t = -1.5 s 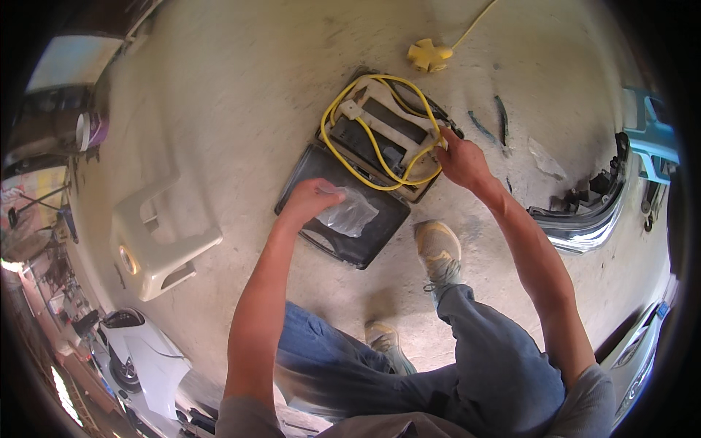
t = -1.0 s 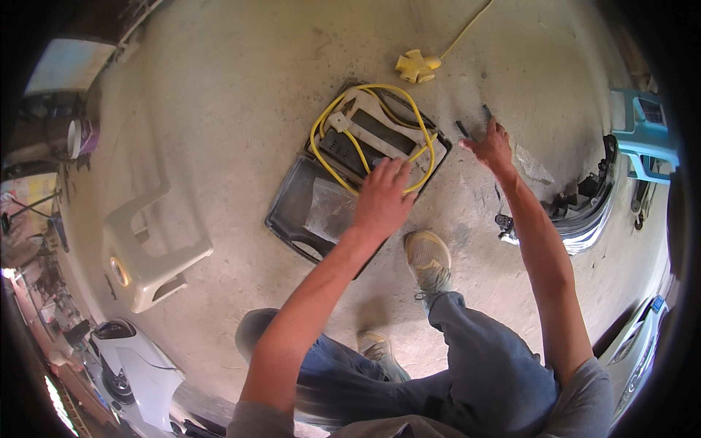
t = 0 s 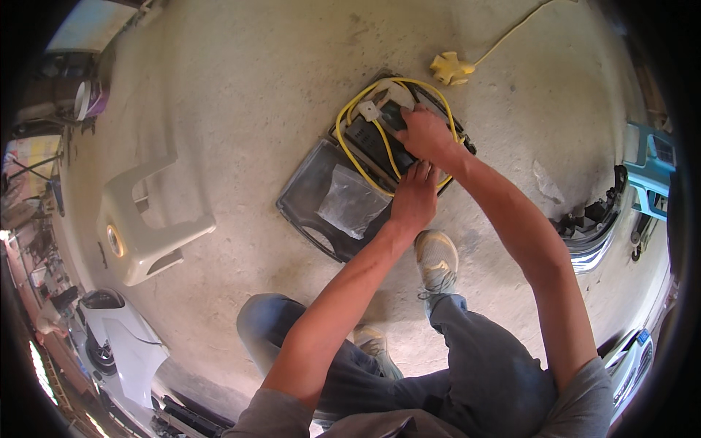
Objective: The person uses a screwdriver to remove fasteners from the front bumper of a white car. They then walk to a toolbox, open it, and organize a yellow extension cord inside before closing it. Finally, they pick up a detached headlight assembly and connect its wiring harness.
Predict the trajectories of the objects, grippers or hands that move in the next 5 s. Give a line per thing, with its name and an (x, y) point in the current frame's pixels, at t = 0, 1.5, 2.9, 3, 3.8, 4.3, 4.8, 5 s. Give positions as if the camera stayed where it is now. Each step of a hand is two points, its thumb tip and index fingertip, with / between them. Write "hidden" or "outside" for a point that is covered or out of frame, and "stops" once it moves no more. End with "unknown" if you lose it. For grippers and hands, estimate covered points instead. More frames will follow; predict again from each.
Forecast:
coiled yellow power cord: (386, 136) (391, 136) (406, 132) (406, 133) (400, 138) stops
clear plastic bag: (353, 201) (360, 205) (405, 128) (407, 129) (409, 128) (408, 128) (400, 130) (400, 130)
left hand: (436, 190)/(435, 163) (349, 182)/(334, 170) (401, 136)/(401, 126) (405, 136)/(404, 128) (402, 135)/(391, 101) (410, 145)/(401, 118) (352, 154)/(335, 141) (359, 159)/(344, 144)
right hand: (403, 133)/(406, 119) (410, 122)/(413, 120) (417, 143)/(421, 142) (416, 143)/(420, 140) (437, 134)/(425, 117) (442, 126)/(442, 113) (437, 123)/(431, 112) (436, 129)/(426, 111)

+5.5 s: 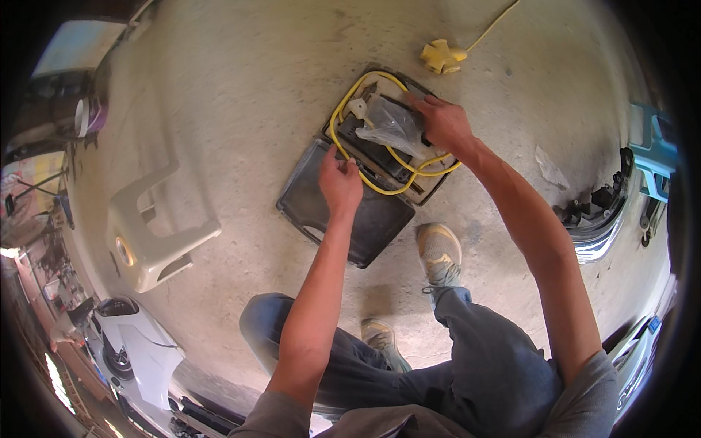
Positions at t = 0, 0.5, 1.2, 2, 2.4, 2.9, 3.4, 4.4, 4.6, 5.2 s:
left hand: (351, 159)/(333, 144) (353, 159)/(336, 143) (362, 168)/(334, 145) (367, 164)/(340, 150) (369, 163)/(342, 149) (370, 166)/(349, 146) (363, 162)/(349, 146) (324, 164)/(312, 150) (284, 195)/(269, 197) (262, 166)/(272, 163)
right hand: (427, 120)/(406, 96) (437, 99)/(423, 86) (454, 122)/(460, 115) (463, 151)/(466, 137) (455, 147)/(465, 148) (436, 178)/(441, 173) (388, 179)/(390, 173) (389, 184)/(382, 176) (391, 193)/(382, 186) (456, 161)/(450, 150)

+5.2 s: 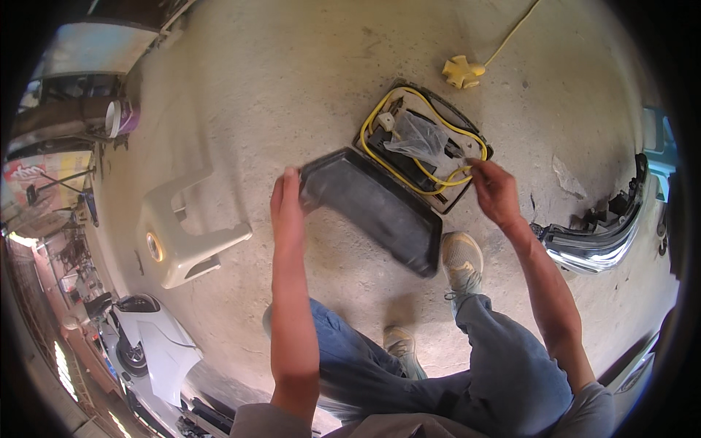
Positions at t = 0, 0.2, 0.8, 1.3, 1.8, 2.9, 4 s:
black plastic tool case: (403, 178) (422, 147) (425, 145) (422, 145) (422, 147) (479, 213) hidden
coiled yellow power cord: (422, 142) (442, 118) hidden hidden hidden hidden hidden
left hand: (297, 171)/(306, 170) (390, 142)/(371, 121) (433, 164)/(416, 134) (397, 183)/(392, 152) (343, 278)/(331, 250) (390, 349)/(392, 335) unknown
right hand: (476, 171)/(471, 161) (520, 154)/(515, 145) (427, 105)/(432, 78) (411, 82)/(418, 88) (439, 110)/(437, 105) (533, 216)/(525, 204) unknown

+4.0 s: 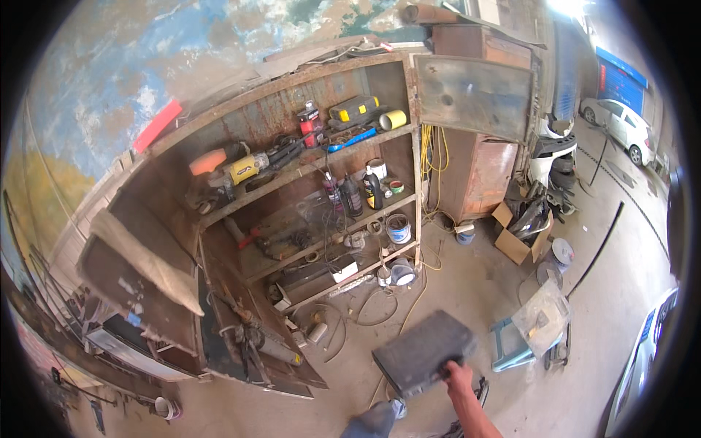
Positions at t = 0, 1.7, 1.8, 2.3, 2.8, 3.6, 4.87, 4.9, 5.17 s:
car headlight assembly: (480, 396) (480, 396) (480, 396) (480, 396) (480, 396) (480, 396) outside stops
left hand: (335, 417)/(339, 422) (432, 398)/(432, 397) (437, 398)/(439, 397) (468, 404)/(467, 405) (482, 371)/(491, 369) (466, 390)/(471, 392) (461, 382)/(463, 383) stops
right hand: (447, 365)/(447, 362) (366, 94)/(359, 96) (369, 122)/(363, 126) (371, 321)/(370, 323) (360, 384)/(361, 384) (451, 425)/(443, 425) outside outside outside

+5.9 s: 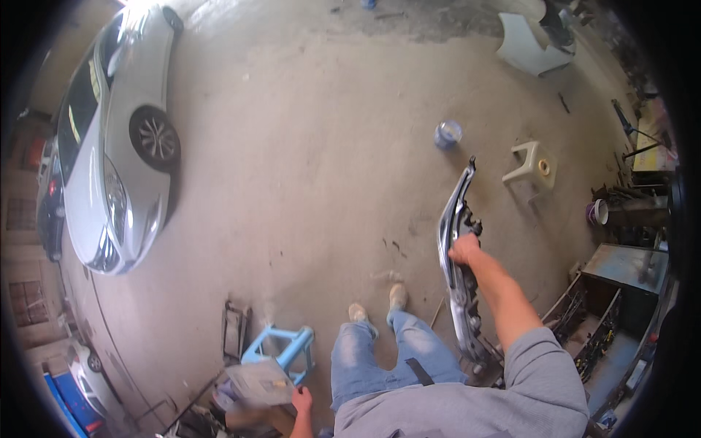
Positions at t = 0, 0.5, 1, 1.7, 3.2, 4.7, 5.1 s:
car headlight assembly: (459, 257) (473, 251) (475, 213) (494, 74) outside outside outside
left hand: (306, 385)/(303, 384) (307, 320)/(307, 325) (306, 86)/(304, 88) (344, 65)/(339, 72) outside outside outside
right hand: (455, 251)/(463, 250) (472, 281)/(480, 284) (454, 223)/(457, 231) (485, 80)/(496, 91) outside outside outside

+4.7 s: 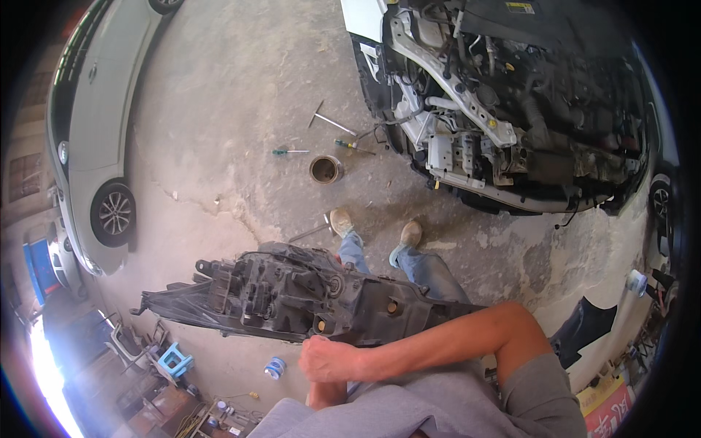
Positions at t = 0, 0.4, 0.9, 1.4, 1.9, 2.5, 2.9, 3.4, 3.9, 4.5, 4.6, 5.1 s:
car headlight assembly: (312, 298) (288, 250) (292, 210) (309, 197) (320, 208) hidden hidden hidden hidden hidden hidden hidden
black wiring harness: (375, 131) (375, 131) (381, 132) (367, 136) (358, 133) (362, 153) (365, 156) (369, 158) (372, 161) (383, 168) (380, 166) (364, 150)
left hand: (304, 324)/(318, 313) (303, 259)/(318, 250) (313, 206)/(326, 198) (333, 185)/(343, 176) (347, 190)/(351, 179) unknown
right hand: (318, 364)/(318, 360) (296, 307)/(288, 301) (383, 154)/(388, 145) (357, 149)/(359, 149) (366, 157)/(364, 156) (378, 171)/(369, 170) (384, 172)/(372, 171) (384, 176)/(375, 175) (389, 184)/(380, 180) (411, 190)/(404, 187) (408, 187)/(401, 185) (380, 175)/(372, 169)

